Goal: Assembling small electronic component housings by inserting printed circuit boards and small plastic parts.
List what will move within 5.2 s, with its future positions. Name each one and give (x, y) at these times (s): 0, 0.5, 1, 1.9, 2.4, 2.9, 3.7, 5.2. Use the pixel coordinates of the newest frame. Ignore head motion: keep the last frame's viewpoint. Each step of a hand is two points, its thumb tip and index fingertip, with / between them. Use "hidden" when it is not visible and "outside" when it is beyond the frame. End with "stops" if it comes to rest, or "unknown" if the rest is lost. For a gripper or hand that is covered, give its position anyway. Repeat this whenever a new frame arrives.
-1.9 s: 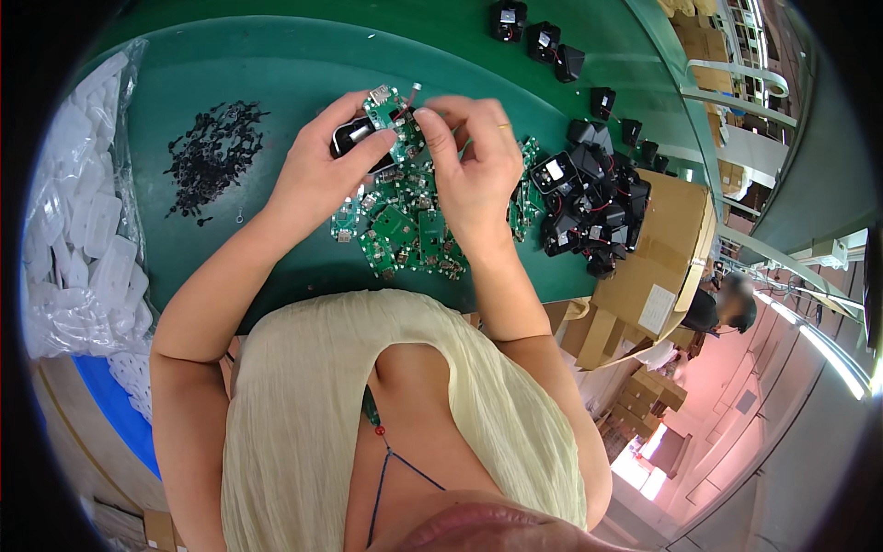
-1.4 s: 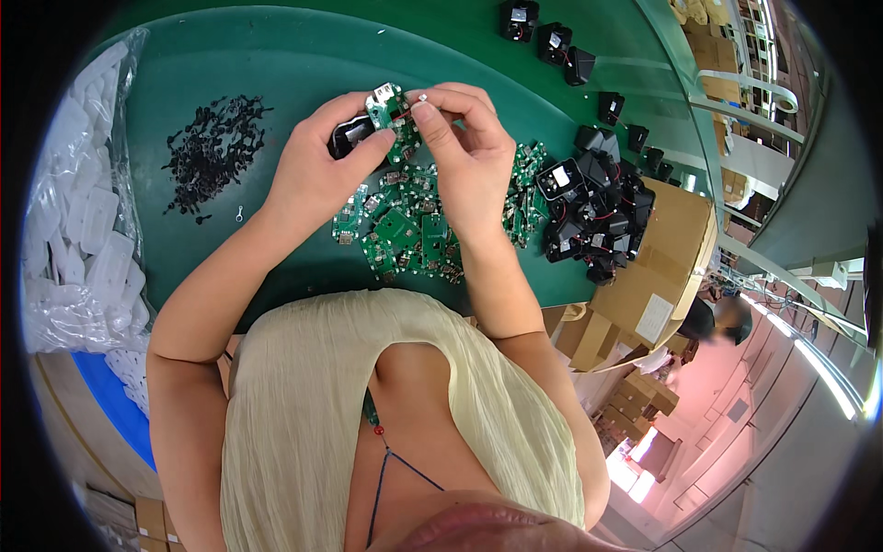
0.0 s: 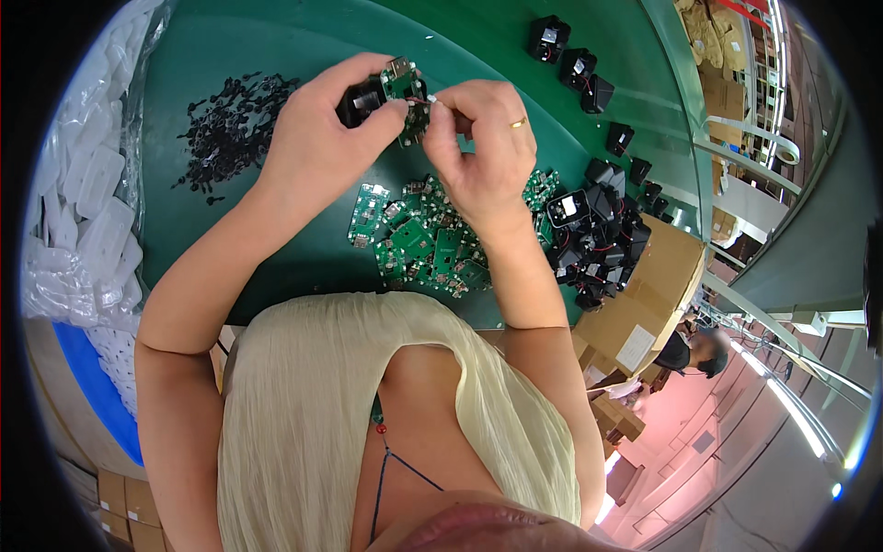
black plastic housing with wire: (364, 102) (366, 104) (363, 106) (367, 110) (371, 116) (407, 119) (364, 147) (412, 92)
green printed circuit board: (407, 99) (410, 113) (402, 101) (400, 94) (401, 93) (452, 121) (395, 168) (426, 92)
left hand: (395, 106)/(396, 75) (406, 115)/(409, 87) (393, 111)/(397, 75) (393, 106)/(391, 68) (399, 113)/(395, 76) (410, 73)/(432, 90) (401, 128)/(432, 109) (407, 93)/(416, 63)
right hand: (436, 109)/(446, 99) (434, 112)/(443, 96) (435, 117)/(429, 103) (434, 120)/(429, 109) (421, 139)/(423, 123) (432, 180)/(461, 64) (394, 216)/(407, 153) (434, 112)/(440, 95)

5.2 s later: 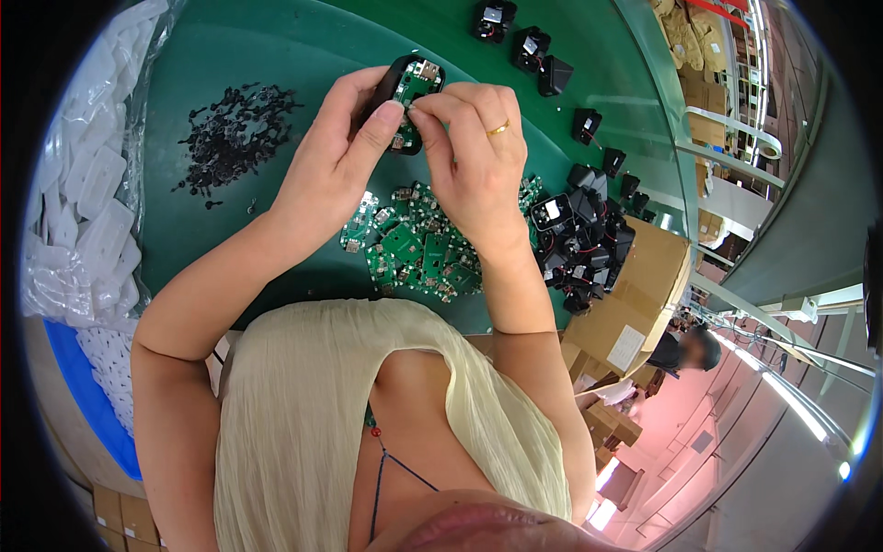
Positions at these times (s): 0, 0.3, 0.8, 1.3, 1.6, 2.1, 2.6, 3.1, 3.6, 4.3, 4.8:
black plastic housing with wire: (400, 102) (398, 108) (394, 96) outside outside hidden hidden hidden hidden hidden hidden
green printed circuit board: (413, 102) (403, 107) (398, 96) outside outside hidden hidden hidden hidden hidden hidden
black plastic housing with wire: (493, 19) (493, 19) (493, 19) (479, 6) (456, 22) (413, 103) (386, 105) (397, 119) (391, 117) (397, 127) (386, 136)
green printed circuit board: hidden hidden hidden hidden hidden hidden hidden (477, 203) (474, 122) (432, 121) (424, 125)
left hand: (395, 103)/(404, 76) (387, 106)/(394, 81) (389, 102)/(392, 68) outside outside (399, 96)/(403, 72) (388, 97)/(388, 82) (400, 109)/(405, 97) (396, 107)/(400, 101) (425, 127)/(428, 106) (423, 129)/(414, 122)
right hand: (420, 121)/(425, 105) (411, 129)/(415, 107) (395, 116)/(417, 64) (445, 9)/outside (449, 44)/outside (481, 127)/(489, 96) (434, 219)/(463, 203) (478, 202)/(484, 184) (493, 135)/(491, 119) (443, 134)/(458, 121) (451, 121)/(453, 102)

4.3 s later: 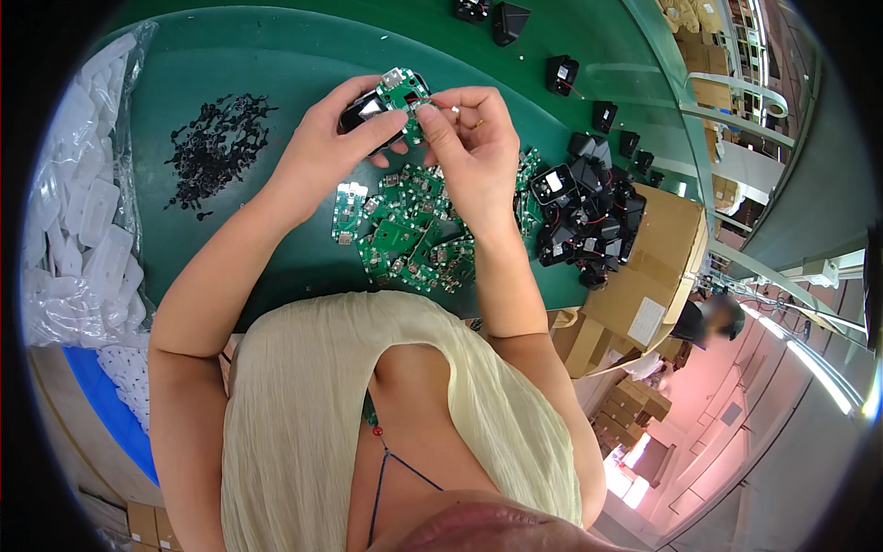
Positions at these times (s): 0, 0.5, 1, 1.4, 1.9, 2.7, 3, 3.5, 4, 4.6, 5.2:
black plastic housing with wire: (370, 115) (360, 125) (345, 108) (330, 101) (334, 106) (346, 110) (343, 109) (353, 99) (332, 109) (338, 80) (360, 78)
green printed circuit board: (407, 103) (396, 108) (384, 99) (371, 99) (367, 98) (363, 86) (366, 89) (394, 90) (354, 128) (348, 118) (367, 82)
left hand: (398, 110)/(402, 89) (396, 112)/(390, 107) (384, 107)/(374, 95) (365, 101)/(365, 72) (361, 105)/(355, 73) (362, 106)/(353, 79) (367, 105)/(358, 80) (347, 50)/(379, 66) (368, 87)/(389, 80) (349, 77)/(346, 61) (343, 68)/(362, 53)
right hand: (420, 114)/(434, 100) (422, 99)/(421, 80) (410, 81)/(410, 71) (415, 92)/(413, 82) (405, 113)/(406, 101) (391, 122)/(392, 108) (392, 120)/(394, 106) (392, 155)/(399, 31) (360, 181)/(358, 105) (361, 132)/(361, 120) (396, 92)/(394, 81)

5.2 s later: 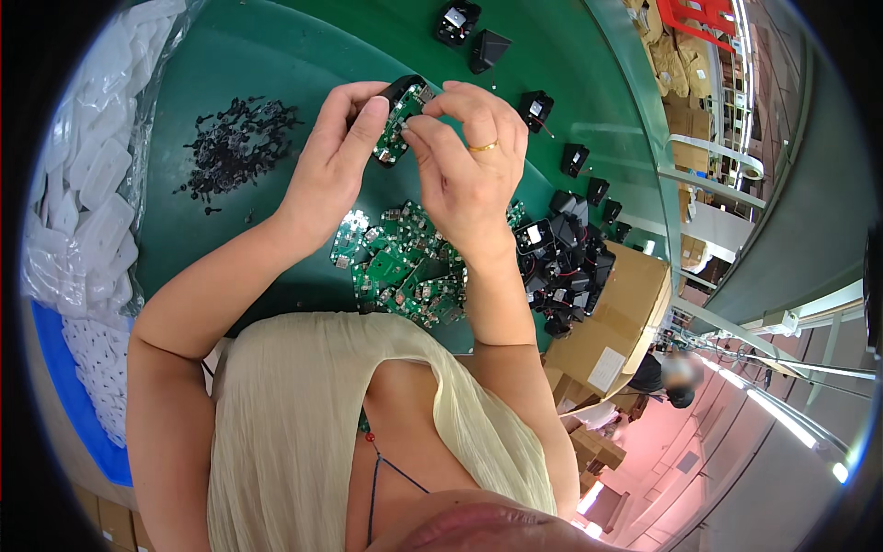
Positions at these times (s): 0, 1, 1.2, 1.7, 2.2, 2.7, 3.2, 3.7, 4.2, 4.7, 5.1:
black plastic housing with wire: (395, 116) (395, 116) (405, 113) outside outside hidden hidden hidden hidden hidden hidden
green printed circuit board: (402, 121) (405, 114) (419, 110) outside outside hidden hidden hidden hidden hidden hidden
black plastic housing with wire: (457, 22) (457, 22) (457, 22) (457, 22) (458, 9) (438, 65) (366, 91) (370, 107) (376, 115) (380, 118) (382, 127)
green printed circuit board: (349, 239) (349, 239) (349, 239) (349, 239) (349, 239) (349, 239) (349, 237) (387, 180) (421, 112) (426, 107) (405, 116)
black plastic housing with wire: (488, 51) (488, 51) (488, 51) (472, 37) (480, 43) (492, 52) stops
left hand: (381, 103)/(396, 91) (382, 121)/(394, 80) (407, 124)/(409, 86) outside outside (402, 22)/(401, 9) (362, 77)/(370, 61) (370, 92)/(371, 85) (376, 102)/(380, 92) (380, 106)/(384, 97) (387, 109)/(388, 89)
right hand: (419, 135)/(423, 125) (379, 143)/(411, 79) (387, 138)/(423, 76) (437, 39)/(482, 2) (472, 56)/(503, 25) (466, 210)/(475, 197) (344, 255)/(368, 198) (412, 185)/(414, 161) (441, 125)/(430, 123) (446, 119)/(435, 118) (429, 121)/(429, 120)

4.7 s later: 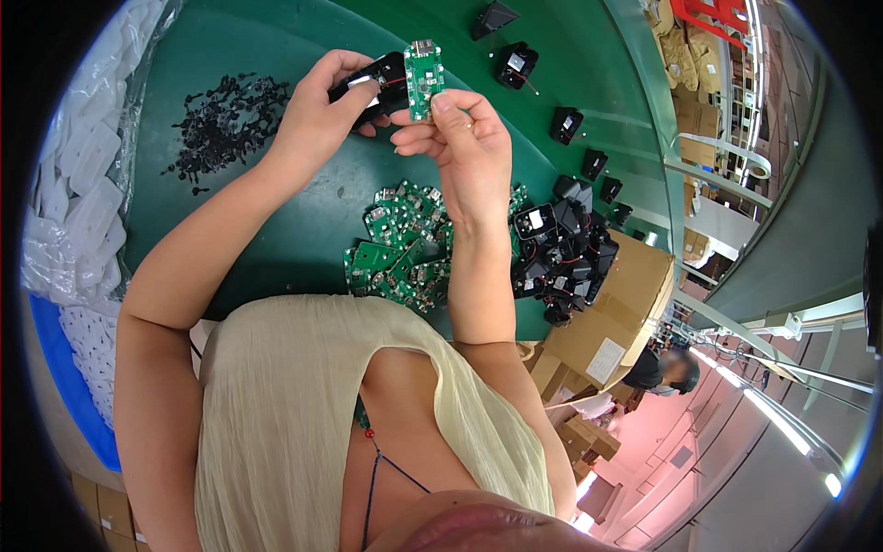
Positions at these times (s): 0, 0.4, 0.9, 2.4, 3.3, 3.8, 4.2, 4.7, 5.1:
black plastic housing with wire: (373, 90) (375, 99) (371, 105) (359, 94) (355, 92) (358, 98) (355, 105) (382, 100) (364, 111)
green printed circuit board: (424, 80) (401, 90) (404, 101) (399, 88) (389, 83) (388, 82) (385, 78) (404, 92) (372, 123)
left hand: (377, 80)/(382, 72) (383, 83)/(385, 64) (404, 105)/(400, 78) (393, 98)/(393, 69) (385, 94)/(378, 65) (380, 97)/(386, 58) (377, 100)/(383, 59) (395, 74)/(407, 73) (391, 80)/(409, 95)
right hand: (445, 94)/(434, 93) (428, 96)/(428, 96) (426, 91)/(435, 77) (426, 71)/(433, 61) (413, 102)/(416, 90) (416, 108)/(410, 94) (403, 121)/(401, 103) (397, 140)/(421, 40) (370, 171)/(397, 86)

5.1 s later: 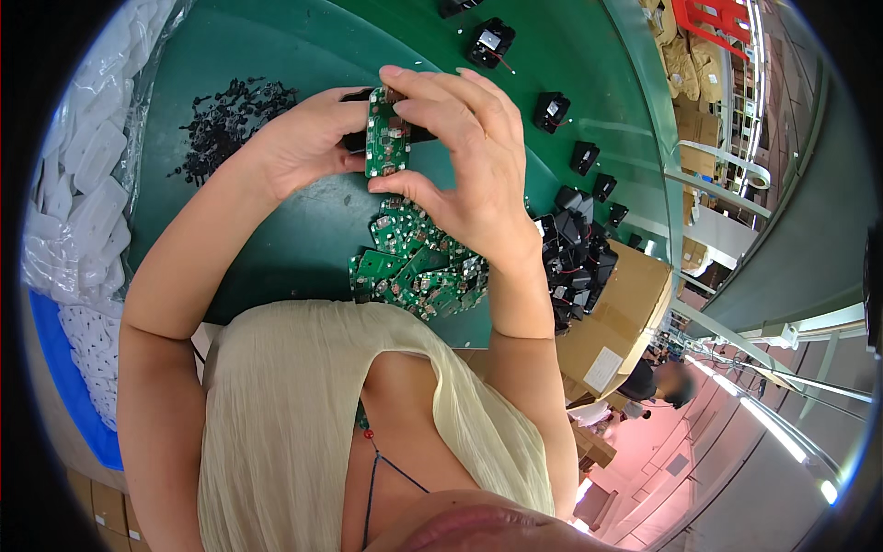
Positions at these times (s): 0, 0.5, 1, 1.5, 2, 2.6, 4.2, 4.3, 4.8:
black plastic housing with wire: (375, 121) (366, 85) (393, 93) (385, 97) (394, 101) (395, 101) hidden hidden hidden
green printed circuit board: (386, 137) (375, 121) (402, 93) (392, 99) (404, 99) (397, 101) hidden hidden hidden
black plastic housing with wire: (459, 6) (459, 6) (459, 6) (459, 6) (459, 6) (459, 6) hidden hidden (412, 122)
green printed circuit board: hidden hidden hidden hidden hidden hidden (492, 204) (492, 204) (503, 172)
left hand: (403, 91)/(419, 106) (372, 87)/(383, 74) (376, 71)/(397, 70) (372, 79)/(385, 74) (404, 100)/(400, 73) (391, 93)/(401, 60) outside outside (400, 113)/(404, 99)
right hand: (380, 181)/(411, 99) (376, 137)/(387, 122) (411, 102)/(422, 96) (402, 108)/(410, 102) (415, 115)/(419, 107) (397, 119)/(425, 68) (519, 190)/(522, 168) (505, 210)/(507, 183) (502, 182)/(507, 160)

